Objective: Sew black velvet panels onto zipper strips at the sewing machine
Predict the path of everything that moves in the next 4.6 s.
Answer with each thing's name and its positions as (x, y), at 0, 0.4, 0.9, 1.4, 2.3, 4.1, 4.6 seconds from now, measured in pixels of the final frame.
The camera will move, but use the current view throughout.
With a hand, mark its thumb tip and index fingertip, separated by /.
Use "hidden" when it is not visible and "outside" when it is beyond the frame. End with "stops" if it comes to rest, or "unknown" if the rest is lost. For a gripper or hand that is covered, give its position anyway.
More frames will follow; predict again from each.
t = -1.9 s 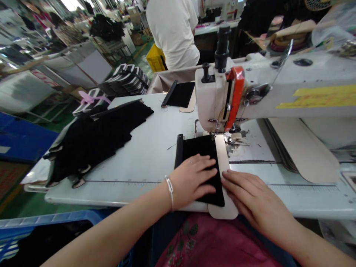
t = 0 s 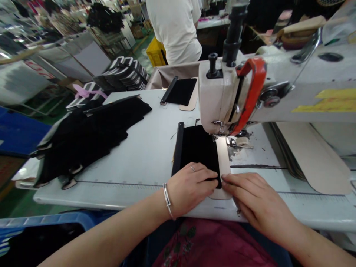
black velvet panel with zipper: (197, 153) (198, 152) (197, 143) (195, 135) (193, 118) (186, 106) hidden
beige rounded strip: (224, 157) (225, 156) (223, 148) (221, 142) (218, 140) hidden hidden
beige rounded strip: (310, 152) (310, 152) (310, 152) (310, 152) (310, 152) (309, 143) (315, 145)
left hand: (215, 186)/(219, 181) (213, 187)/(219, 185) (213, 175)/(218, 174) (211, 162)/(216, 162) (209, 141)/(214, 143) (201, 125)/(203, 128) unknown
right hand: (239, 197)/(221, 186) (239, 199)/(222, 188) (235, 189)/(218, 179) (228, 178)/(218, 168) (221, 165)/(217, 149) (306, 167)/(298, 158) (294, 155)/(312, 137)

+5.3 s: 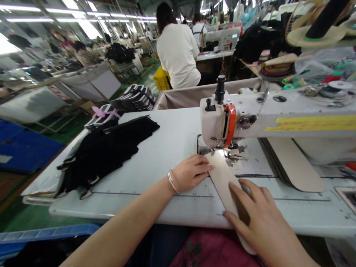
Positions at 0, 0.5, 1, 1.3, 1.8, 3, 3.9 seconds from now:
black velvet panel with zipper: hidden hidden hidden hidden (122, 137) (192, 194) (202, 193)
beige rounded strip: (228, 191) (219, 190) (221, 189) (219, 192) (218, 189) (223, 194) (225, 188)
left hand: (207, 172)/(215, 166) (205, 171)/(212, 167) (206, 170)/(213, 166) (203, 171)/(209, 166) (129, 128)/(125, 124) (201, 158)/(199, 156) (209, 155)/(209, 156)
right hand: (232, 211)/(232, 187) (234, 181)/(220, 172) (234, 180)/(222, 171) (235, 185)/(224, 174) (235, 185)/(224, 174) (222, 174)/(213, 165) (222, 174)/(214, 163)

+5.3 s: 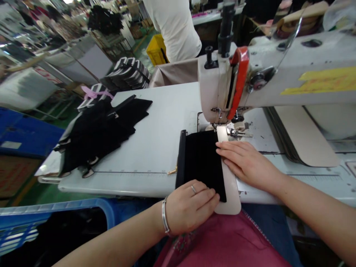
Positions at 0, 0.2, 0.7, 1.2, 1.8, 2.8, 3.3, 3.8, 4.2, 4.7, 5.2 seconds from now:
black velvet panel with zipper: (201, 163) (203, 161) (203, 169) (203, 168) (202, 159) (201, 155) (200, 142) (198, 132) (199, 129) (198, 126) (196, 120)
beige rounded strip: (229, 168) (228, 168) (227, 171) (227, 171) (226, 163) (226, 159) (224, 146) (222, 138) (222, 136) (222, 134) (221, 132)
left hand: (215, 206)/(223, 201) (216, 180)/(222, 175) (211, 146)/(217, 140) (210, 145)/(216, 138) (215, 165)/(218, 154) (217, 171)/(223, 160) (215, 154)/(221, 146) (212, 145)/(219, 140) (215, 154)/(217, 156) (214, 152)/(217, 153) (214, 142)/(216, 144)
right hand: (226, 161)/(215, 153) (227, 162)/(216, 153) (227, 161)/(216, 153) (226, 161)/(217, 153) (232, 170)/(222, 161) (240, 196)/(222, 191) (230, 184)/(219, 177) (226, 169)/(218, 162) (227, 163)/(221, 157) (227, 162)/(219, 154) (224, 156)/(217, 146)

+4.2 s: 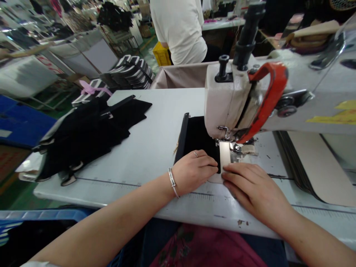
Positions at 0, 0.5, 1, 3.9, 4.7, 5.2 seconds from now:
black velvet panel with zipper: (200, 142) (199, 137) (198, 131) hidden hidden hidden
beige rounded strip: (323, 164) (323, 164) (323, 164) (234, 200) (220, 193) (221, 193)
left hand: (216, 173)/(218, 174) (215, 170)/(218, 171) (215, 159)/(217, 160) (199, 164)/(217, 162) (204, 162)/(215, 155) (207, 161)/(215, 156)
right hand: (229, 184)/(222, 176) (228, 182)/(220, 172) (226, 175)/(218, 163) unknown

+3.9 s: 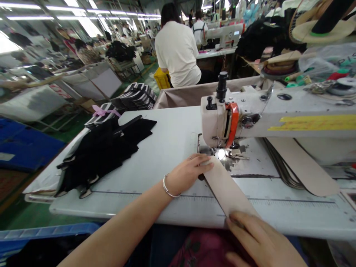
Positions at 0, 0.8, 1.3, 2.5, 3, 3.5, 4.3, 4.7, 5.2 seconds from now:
black velvet panel with zipper: hidden hidden hidden (160, 161) (184, 191) (201, 195) (205, 192) (204, 189) (203, 187)
beige rounded strip: (231, 197) (219, 193) (220, 193) (220, 195) (220, 196) (227, 194) stops
left hand: (201, 170)/(215, 167) (205, 168)/(214, 162) (207, 167)/(214, 162) (162, 187)/(168, 173) (187, 159)/(184, 157) (210, 158)/(211, 156) (209, 153)/(210, 153) (213, 169)/(216, 170) (212, 185)/(215, 179)

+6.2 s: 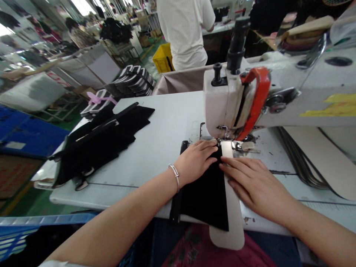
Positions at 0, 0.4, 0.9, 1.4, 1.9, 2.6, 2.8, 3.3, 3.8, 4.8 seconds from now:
black velvet panel with zipper: (203, 185) (205, 180) (203, 175) (202, 170) (201, 153) (200, 139) (199, 134) (198, 125) (198, 123) (194, 119)
beige rounded strip: (231, 191) (232, 186) (231, 181) (231, 176) (229, 159) (227, 149) (226, 147) (225, 145) (225, 145) (222, 145)
left hand: (217, 158)/(219, 149) (217, 161)/(219, 152) (220, 224)/(227, 219) (220, 191)/(229, 179) (220, 179)/(226, 169) (215, 168)/(221, 168) (214, 162)/(221, 162) (215, 149)/(219, 150) (212, 144)/(218, 147) (213, 146)/(218, 147)
right hand: (232, 181)/(220, 166) (235, 182)/(223, 169) (247, 218)/(233, 205) (246, 228)/(225, 215) (242, 207)/(223, 195) (234, 188)/(221, 176) (231, 182)/(220, 171) (228, 170)/(221, 157) (228, 166)/(221, 153) unknown

